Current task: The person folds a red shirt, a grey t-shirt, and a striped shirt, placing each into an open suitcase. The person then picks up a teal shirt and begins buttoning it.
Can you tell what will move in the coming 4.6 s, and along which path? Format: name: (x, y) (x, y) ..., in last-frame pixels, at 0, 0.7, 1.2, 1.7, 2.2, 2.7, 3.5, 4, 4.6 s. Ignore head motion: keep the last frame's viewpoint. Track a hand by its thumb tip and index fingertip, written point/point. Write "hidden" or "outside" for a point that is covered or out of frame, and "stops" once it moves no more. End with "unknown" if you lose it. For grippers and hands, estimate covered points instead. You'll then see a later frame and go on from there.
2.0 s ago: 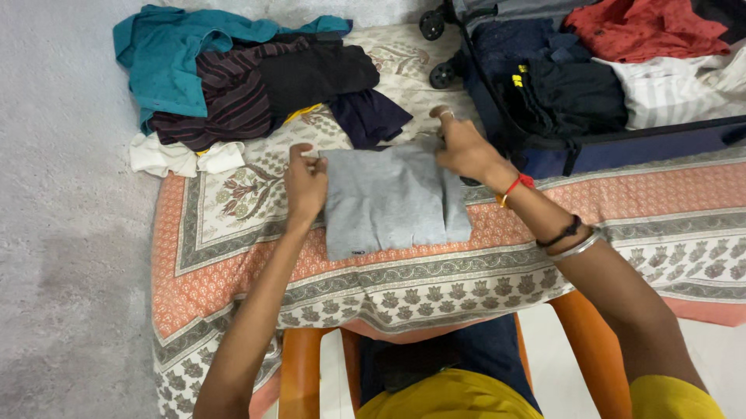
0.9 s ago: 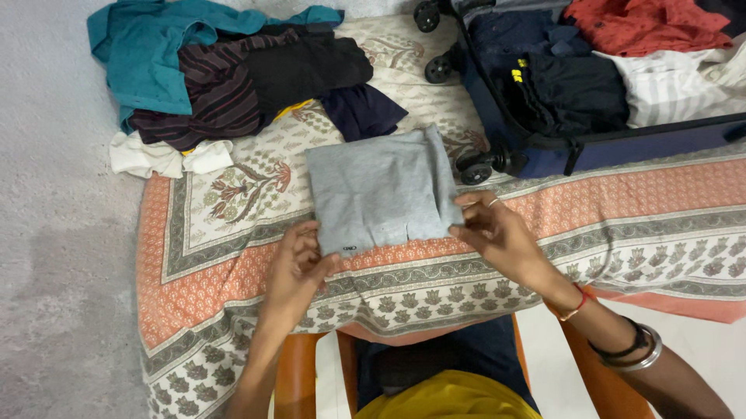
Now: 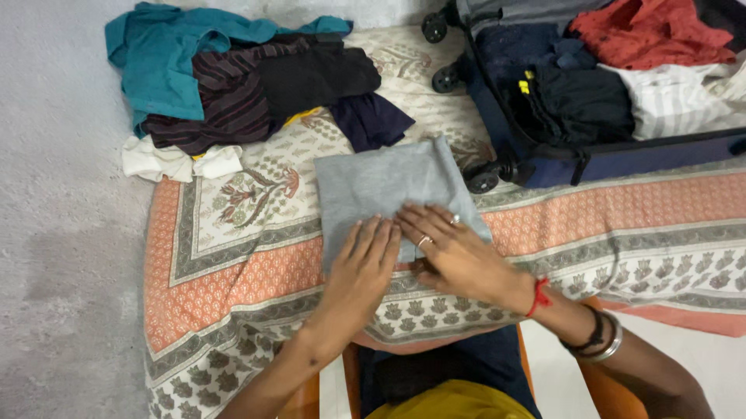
grey collared t-shirt: (394, 200) (391, 196) (404, 225) (399, 238) (396, 242) (496, 87) (566, 87) (555, 77) (559, 88)
left hand: (370, 271)/(391, 229) (340, 239)/(348, 217) (328, 193)/(306, 161) (344, 237)/(311, 208) (344, 246)/(340, 235) (424, 38)/(449, 31) (536, 42)/(520, 36) (565, 86)/(529, 66) (550, 82)/(501, 58)
right hand: (418, 272)/(403, 219) (468, 216)/(455, 190) (453, 169)/(458, 138) (448, 214)/(461, 182) (448, 233)/(433, 214) (558, 149)/(549, 117) (557, 110)/(550, 102) (580, 86)/(585, 71) (560, 48)/(575, 46)

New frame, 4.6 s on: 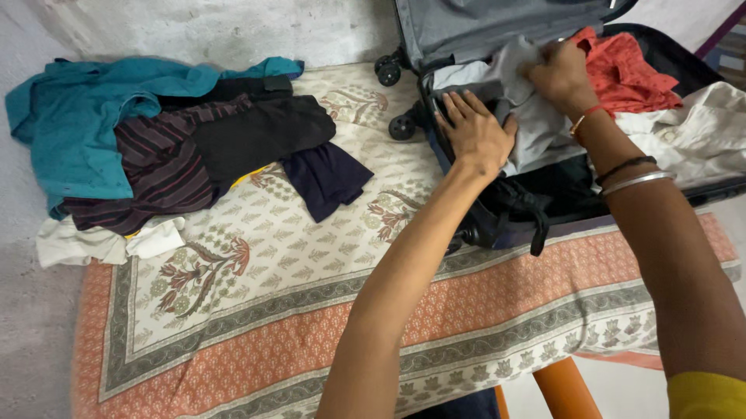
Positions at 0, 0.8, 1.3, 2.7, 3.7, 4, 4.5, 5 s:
grey collared t-shirt: (525, 114) (507, 129) (522, 162) stops
dark purple striped shirt: (161, 170) (161, 170) (161, 170) (235, 147) (320, 128) (260, 141) (348, 186) (296, 185)
left hand: (515, 116)/(463, 90) (490, 119)/(458, 103) (182, 109)/(156, 99) (224, 33)/(224, 32) (158, 148)/(159, 121) (87, 143)/(92, 101) (380, 199)/(307, 142) (157, 102)/(171, 101)
right hand: (525, 74)/(540, 71) (517, 68)/(527, 57) (375, 106)/(385, 77) (285, 193)/(300, 138) outside/(495, 15) (461, 5)/(454, 18) (334, 90)/(342, 98) (378, 127)/(387, 106)

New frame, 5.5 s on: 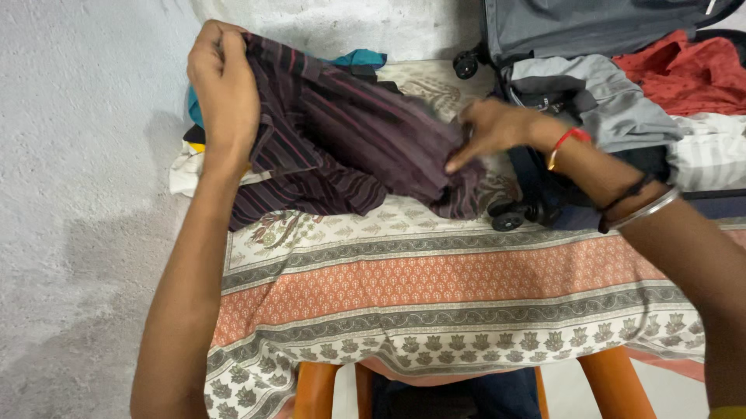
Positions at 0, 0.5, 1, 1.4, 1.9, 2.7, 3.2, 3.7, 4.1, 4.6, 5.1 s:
dark purple striped shirt: (356, 142) (350, 202) (360, 200) (460, 354) (425, 234) (410, 217) (410, 247) (417, 260) stops
left hand: (229, 33)/(246, 50) (300, 174)/(293, 156) (332, 204)/(329, 183) (328, 347)/(382, 324) (310, 168)/(306, 166) (163, 123)/(170, 115) (294, 118)/(287, 117) (316, 151)/(307, 141) (314, 207)/(294, 203) (345, 179)/(340, 150) (341, 291)/(310, 260)
right hand: (452, 171)/(466, 143) (436, 220)/(448, 193) (432, 209)/(416, 194) (604, 306)/(574, 282) (504, 161)/(514, 144) (610, 87)/(604, 78) (470, 92)/(463, 83) (447, 128)/(446, 126) (425, 151)/(423, 147) (327, 140)/(326, 157) (349, 178)/(355, 168)

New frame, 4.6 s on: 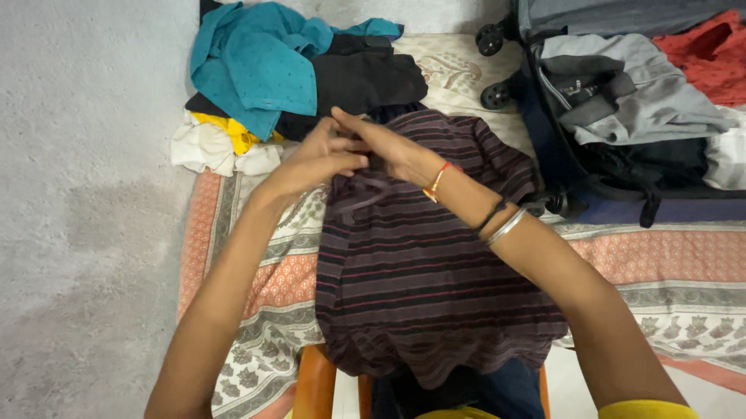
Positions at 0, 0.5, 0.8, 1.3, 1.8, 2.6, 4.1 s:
dark purple striped shirt: (431, 250) (433, 252) (434, 254) (437, 255) (448, 247) (442, 251) (446, 244)
left hand: (361, 161)/(355, 129) (351, 281)/(319, 247) (345, 334)/(307, 317) (337, 357)/(321, 347) (433, 373)/(433, 357) (394, 357)/(372, 345) (426, 382)/(415, 356)
right hand: (342, 116)/(339, 135) (362, 160)/(369, 148) (380, 159)/(380, 146) (381, 122)/(380, 120) (409, 108)/(408, 104) (356, 148)/(368, 138) (499, 161)/(504, 145)

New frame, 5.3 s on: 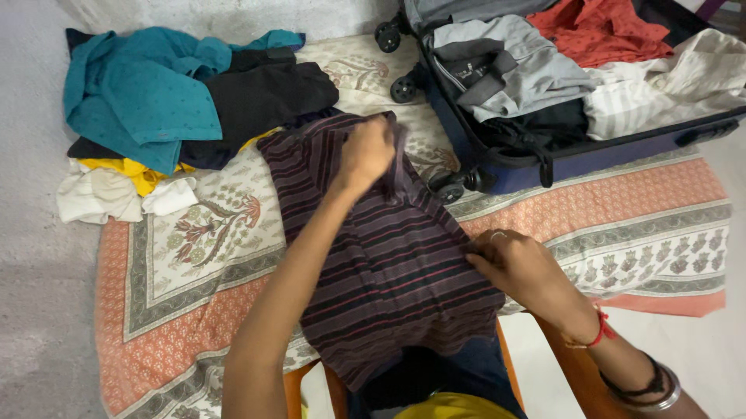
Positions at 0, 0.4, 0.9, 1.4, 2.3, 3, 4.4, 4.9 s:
dark purple striped shirt: (390, 250) (380, 250) (376, 248) (373, 250) (371, 252) (362, 244) (354, 245) (348, 240)
left hand: (388, 133)/(385, 129) (338, 117)/(340, 119) (332, 127)/(335, 123) (389, 124)/(372, 113) (371, 97)/(367, 97) (342, 128)/(353, 117) (313, 151)/(304, 132) (331, 238)/(328, 203)
right hand: (469, 259)/(478, 247) (458, 283)/(463, 266) (468, 327)/(473, 309) (451, 350)/(458, 345) (449, 372)/(460, 374) (434, 344)/(452, 344) (354, 223)/(353, 177) (378, 278)/(369, 237)

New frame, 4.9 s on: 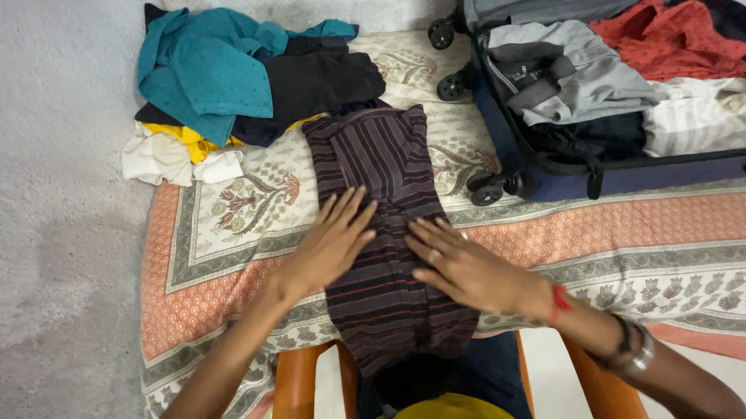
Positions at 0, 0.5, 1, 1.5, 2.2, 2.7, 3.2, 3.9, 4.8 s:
dark purple striped shirt: (390, 239) (392, 239) (393, 240) (382, 220) (382, 207) (385, 207) (387, 208) (386, 206) (403, 230)
left hand: (375, 235)/(374, 201) (335, 336)/(381, 327) (375, 370)/(399, 350) (341, 267)/(350, 255) (323, 202)/(303, 199) (324, 179)/(325, 180) (333, 176)/(331, 172) (342, 296)/(363, 271) (325, 213)/(315, 182)
right hand: (417, 280)/(411, 238) (476, 336)/(435, 328) (465, 358)/(433, 339) (440, 234)/(428, 231) (422, 190)/(426, 167) (427, 174)/(416, 162) (424, 191)/(432, 163) (470, 274)/(437, 250) (468, 193)/(458, 172)

